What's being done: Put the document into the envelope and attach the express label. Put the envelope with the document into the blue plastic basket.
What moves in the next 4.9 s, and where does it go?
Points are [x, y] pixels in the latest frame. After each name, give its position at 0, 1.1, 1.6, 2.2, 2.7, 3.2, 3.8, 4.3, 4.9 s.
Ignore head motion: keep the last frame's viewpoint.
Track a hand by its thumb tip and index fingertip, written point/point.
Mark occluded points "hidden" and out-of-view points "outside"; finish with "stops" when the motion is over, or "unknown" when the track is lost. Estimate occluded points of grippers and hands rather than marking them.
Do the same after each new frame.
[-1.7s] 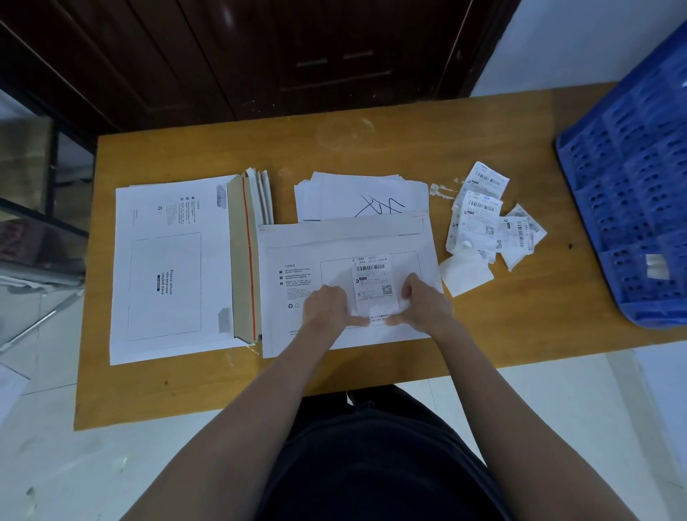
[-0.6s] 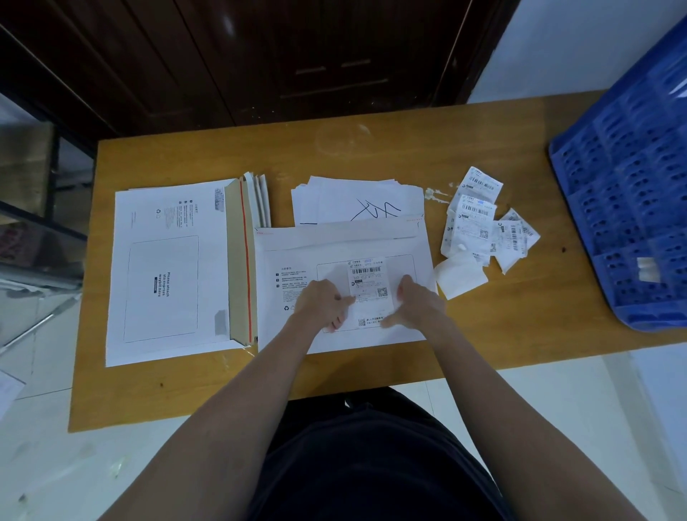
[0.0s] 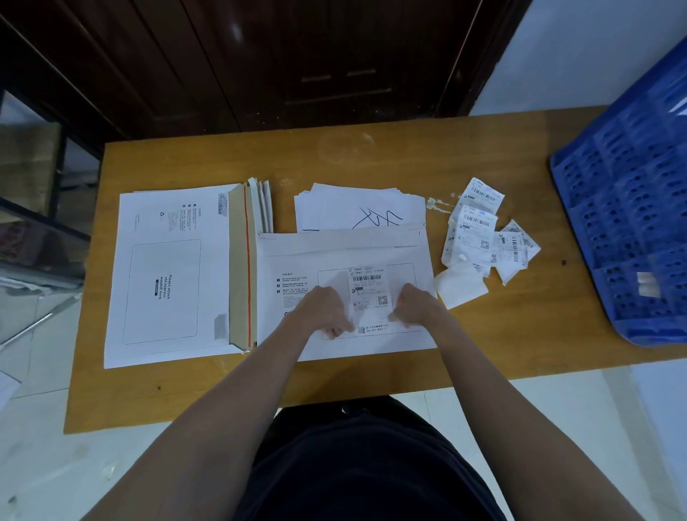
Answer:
white and orange express envelope with shipping label: [346, 293] [346, 293] [346, 293] [341, 292] [331, 289] [307, 201] [315, 232] [364, 199] outside
left hand: [355, 325]/[336, 333] [346, 280]/[343, 324] [342, 284]/[341, 315] [396, 284]/[390, 273] [387, 222]/[385, 240] [292, 102]/[314, 105] [237, 216]/[222, 215] [276, 170]/[258, 164] [670, 45]/[650, 23]
right hand: [393, 314]/[402, 305] [404, 290]/[399, 294] [400, 273]/[401, 291] [400, 271]/[416, 271] [407, 236]/[392, 255] [355, 217]/[331, 249] [390, 210]/[398, 208] [463, 186]/[479, 180] outside

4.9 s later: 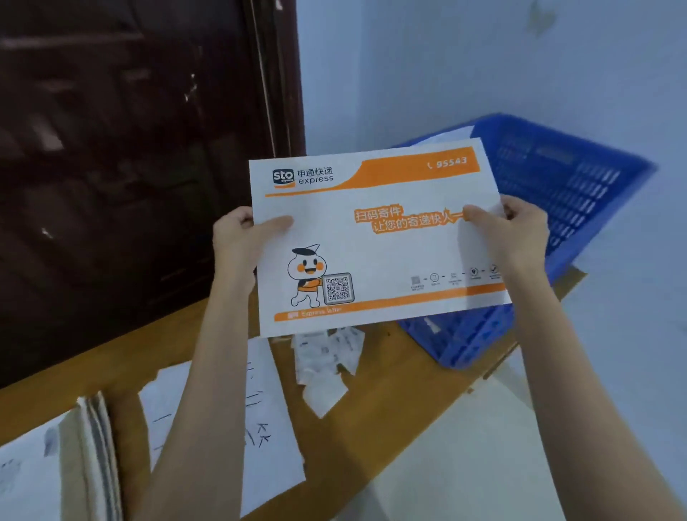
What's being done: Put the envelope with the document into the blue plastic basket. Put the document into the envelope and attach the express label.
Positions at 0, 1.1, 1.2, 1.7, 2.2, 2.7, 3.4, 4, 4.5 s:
white and orange express envelope with shipping label: [378, 236] [519, 191] [510, 200] [471, 237] [456, 261] [459, 264] [455, 260] [455, 260] hidden
left hand: [291, 221]/[276, 216] [470, 191]/[454, 191] [461, 202]/[448, 202] [439, 244]/[429, 245] [432, 266]/[409, 275] [431, 266]/[412, 273] [476, 202]/[456, 234] [382, 158]/[387, 183] [40, 520]/[91, 500]
right hand: [467, 204]/[473, 204] [561, 160]/[570, 159] [545, 172]/[557, 168] [497, 216]/[500, 212] [476, 238]/[488, 227] [484, 239]/[488, 240] [512, 185]/[514, 199] [480, 133]/[470, 147] [212, 286]/[203, 300]

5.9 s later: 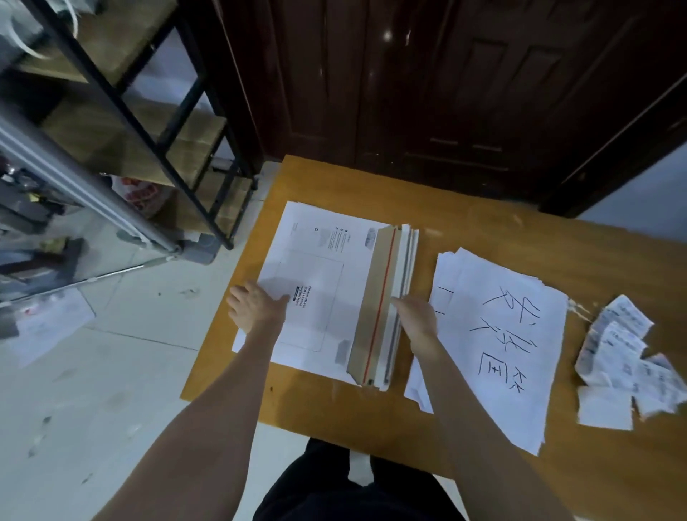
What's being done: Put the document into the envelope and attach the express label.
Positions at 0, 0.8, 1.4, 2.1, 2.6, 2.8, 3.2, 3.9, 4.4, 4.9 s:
white express envelope with brown flap: [320, 292] [320, 291] [361, 283] [384, 296] [385, 288] [386, 279] [379, 275] [374, 259] [382, 267] [377, 273]
left hand: [288, 296]/[247, 289] [294, 288]/[283, 280] [324, 295]/[306, 286] [424, 310]/[413, 251] [418, 285]/[432, 250] [407, 261]/[423, 237] [399, 263]/[420, 238] [389, 253]/[412, 239] [406, 257]/[422, 242] [403, 264]/[421, 238]
right hand: [396, 303]/[402, 313] [387, 303]/[396, 304] [430, 308]/[425, 289] [442, 307]/[434, 295] [443, 304]/[433, 291] [439, 310]/[447, 307] [397, 293]/[390, 292] unknown

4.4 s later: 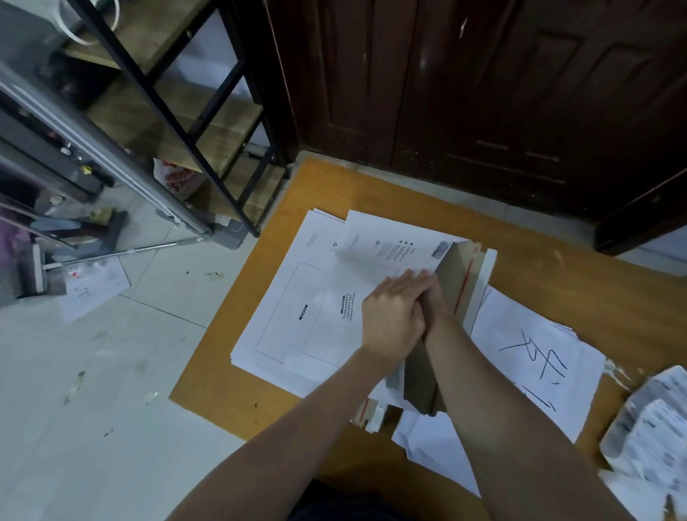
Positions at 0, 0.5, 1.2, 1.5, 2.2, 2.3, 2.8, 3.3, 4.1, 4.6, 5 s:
white express envelope with brown flap: [382, 301] [380, 301] [380, 292] [375, 292] [390, 307] [394, 309] [401, 316] [400, 315] [392, 317] [390, 315] [381, 315]
white sheet with three large handwritten characters: [521, 381] [521, 381] [521, 381] [521, 381] [521, 381] [521, 381] [506, 409] [520, 406] [500, 409] [512, 409] [497, 365]
left hand: [409, 296]/[430, 279] [407, 300]/[430, 274] [399, 298]/[417, 272] [385, 292]/[403, 275] [396, 287]/[413, 278] [401, 291]/[419, 280] [407, 302]/[426, 289] [414, 297]/[427, 280] [405, 303]/[424, 296] [408, 305]/[423, 293] [404, 309]/[423, 296]

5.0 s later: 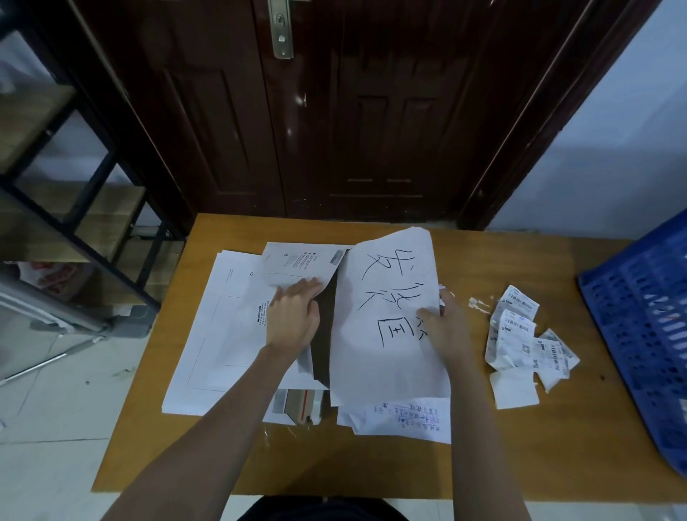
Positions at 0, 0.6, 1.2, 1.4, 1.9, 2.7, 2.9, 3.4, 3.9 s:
white sheet with three large handwritten characters: [388, 318] [385, 304] [385, 301] [386, 299] [371, 306] [358, 320] [361, 320] [357, 321] [366, 320]
left hand: [308, 302]/[321, 287] [310, 305]/[321, 281] [314, 302]/[320, 276] [314, 302]/[319, 276] [311, 295]/[318, 272] stops
right hand: [424, 315]/[418, 298] [431, 310]/[428, 294] [429, 312]/[430, 305] [430, 309]/[430, 304] [406, 323]/[410, 317] [363, 346]/[368, 328] [375, 347]/[373, 339] [364, 344]/[367, 323] [384, 331]/[399, 329]

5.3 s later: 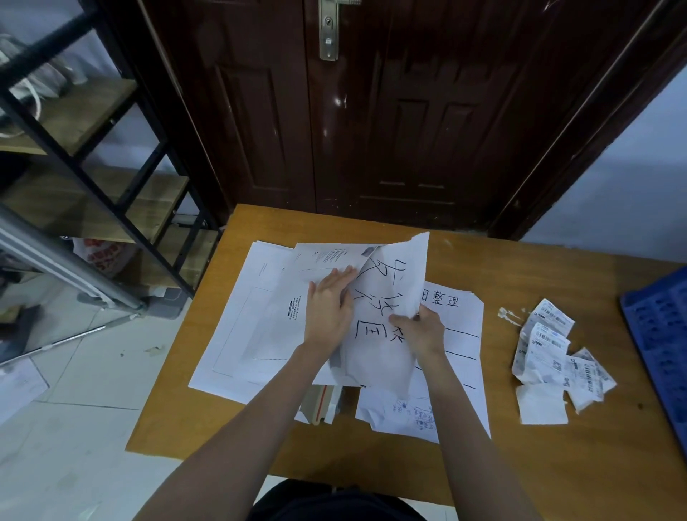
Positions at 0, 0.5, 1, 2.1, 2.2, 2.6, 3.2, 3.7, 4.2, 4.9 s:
white express envelope with brown flap: [311, 312] [313, 315] [320, 316] [319, 317] [319, 319] [315, 318] [319, 323] [321, 326] [324, 328] [331, 336]
white sheet with three large handwritten characters: [380, 313] [376, 317] [371, 316] [368, 318] [368, 319] [367, 319] [365, 323] [364, 314] [364, 314] hidden
left hand: [342, 289]/[355, 266] [346, 292]/[362, 269] [343, 289]/[360, 269] [342, 291]/[359, 271] [342, 292]/[358, 272] [337, 291]/[353, 271] [336, 301]/[352, 277] [341, 296]/[354, 276] [346, 305]/[357, 281] [373, 325]/[373, 302]
right hand: [392, 317]/[398, 316] [365, 347]/[367, 331] [363, 349]/[358, 335] [374, 334]/[374, 331] [376, 336]/[378, 334] [368, 333]/[378, 339] [352, 360]/[357, 331] [350, 369]/[349, 364] [350, 363]/[356, 354] [402, 347]/[404, 334]

